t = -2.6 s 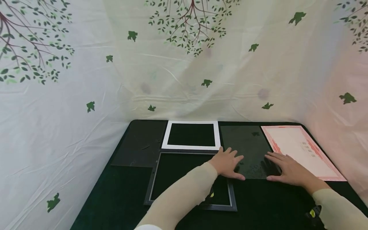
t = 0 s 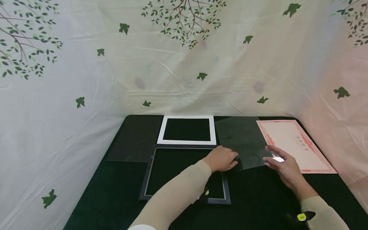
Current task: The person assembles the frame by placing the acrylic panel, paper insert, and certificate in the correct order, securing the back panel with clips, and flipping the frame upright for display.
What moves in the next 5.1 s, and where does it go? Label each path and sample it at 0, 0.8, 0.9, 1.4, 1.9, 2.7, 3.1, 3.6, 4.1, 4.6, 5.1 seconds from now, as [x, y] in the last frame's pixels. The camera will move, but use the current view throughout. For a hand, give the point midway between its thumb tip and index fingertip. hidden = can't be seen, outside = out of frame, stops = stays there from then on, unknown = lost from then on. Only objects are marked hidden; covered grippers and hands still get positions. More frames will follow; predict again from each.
clear acrylic panel: [244, 142] [246, 135] [242, 136] [232, 142] [221, 145] [207, 147] [203, 147] [199, 147] [194, 155] [191, 164] [191, 169]
left hand: [237, 161] [196, 127] [190, 126] [180, 127] [185, 127] [182, 131] [178, 131] [171, 136] [166, 148] [163, 160] [163, 166]
right hand: [267, 151] [277, 136] [275, 135] [267, 140] [257, 141] [244, 141] [240, 135] [234, 141] [227, 146] [223, 151] [220, 154]

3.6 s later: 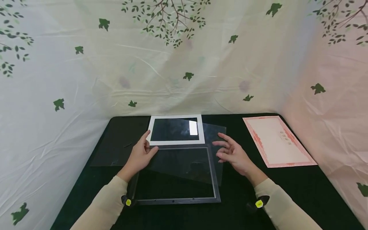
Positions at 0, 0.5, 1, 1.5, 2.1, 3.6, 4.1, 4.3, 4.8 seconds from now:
clear acrylic panel: [184, 150] [179, 158] [176, 167] [175, 172] stops
left hand: [154, 138] [149, 152] [147, 164] [146, 170] [146, 172] [149, 178] [151, 178] unknown
right hand: [219, 143] [212, 149] [208, 154] [206, 156] [205, 158] [206, 172] [208, 171] unknown

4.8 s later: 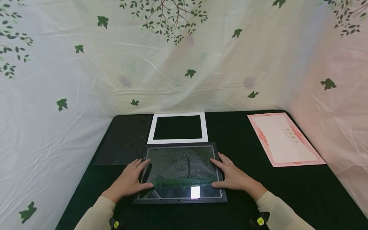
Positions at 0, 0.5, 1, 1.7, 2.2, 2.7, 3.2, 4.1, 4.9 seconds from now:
left hand: [152, 171] [146, 148] [151, 135] [155, 129] [157, 132] [157, 134] [154, 130] [150, 134] [150, 140]
right hand: [211, 170] [216, 149] [212, 137] [205, 128] [203, 131] [203, 133] [203, 130] [205, 127] [209, 131]

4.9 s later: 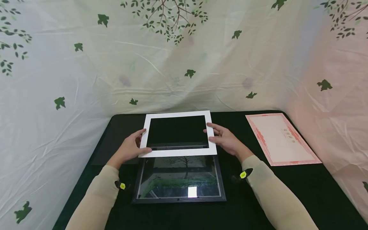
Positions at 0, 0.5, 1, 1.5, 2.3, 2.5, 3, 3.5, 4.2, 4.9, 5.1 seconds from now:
clear acrylic panel: [180, 172] [180, 172] [180, 172] [180, 172] [180, 172] [180, 172] [180, 172] [180, 172] [179, 172] [187, 155] [188, 150]
white paper mat insert: [178, 133] [183, 143] [184, 155] [182, 160] [181, 168] [180, 169] [179, 170] [178, 171] [178, 172] [187, 155] [188, 150]
dark picture frame: [180, 172] [180, 172] [180, 172] [180, 172] [180, 172] [180, 172] [180, 172] [180, 172] [179, 172] [187, 155] [188, 151]
left hand: [149, 139] [151, 144] [152, 151] [153, 157] [153, 165] [152, 165] [151, 166] [151, 167] [149, 167] [160, 152] [163, 147]
right hand: [208, 131] [215, 141] [217, 152] [216, 156] [214, 164] [213, 165] [212, 166] [213, 169] [213, 168] [220, 151] [220, 146]

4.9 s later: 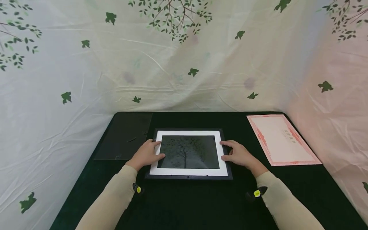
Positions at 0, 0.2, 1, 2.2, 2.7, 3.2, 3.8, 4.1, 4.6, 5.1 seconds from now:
pink-bordered certificate: [282, 139] [282, 139] [282, 139] [282, 139] [283, 137] [281, 138] [271, 147] [269, 147] [258, 147] [232, 141]
left hand: [162, 149] [165, 144] [164, 143] [221, 152] [245, 158] [254, 157] [253, 155] [248, 155] [236, 150] [213, 143]
right hand: [221, 150] [221, 145] [223, 145] [279, 158] [277, 157] [271, 156] [253, 163] [251, 163] [253, 157] [254, 142]

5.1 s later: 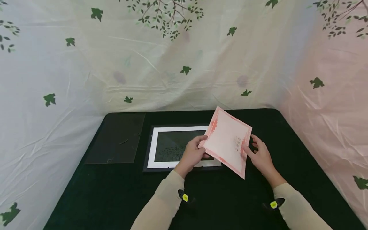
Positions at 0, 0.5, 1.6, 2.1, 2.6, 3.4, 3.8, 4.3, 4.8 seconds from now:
pink-bordered certificate: [227, 141] [216, 144] [206, 149] [206, 148] [205, 138] [207, 120] [206, 121] [205, 124] [200, 139]
left hand: [207, 143] [194, 140] [186, 138] [179, 138] [169, 128] [171, 130] [168, 128] [164, 127] [164, 133]
right hand: [249, 140] [243, 137] [234, 124] [228, 124] [235, 120] [240, 115] [240, 118] [238, 124] [231, 131]

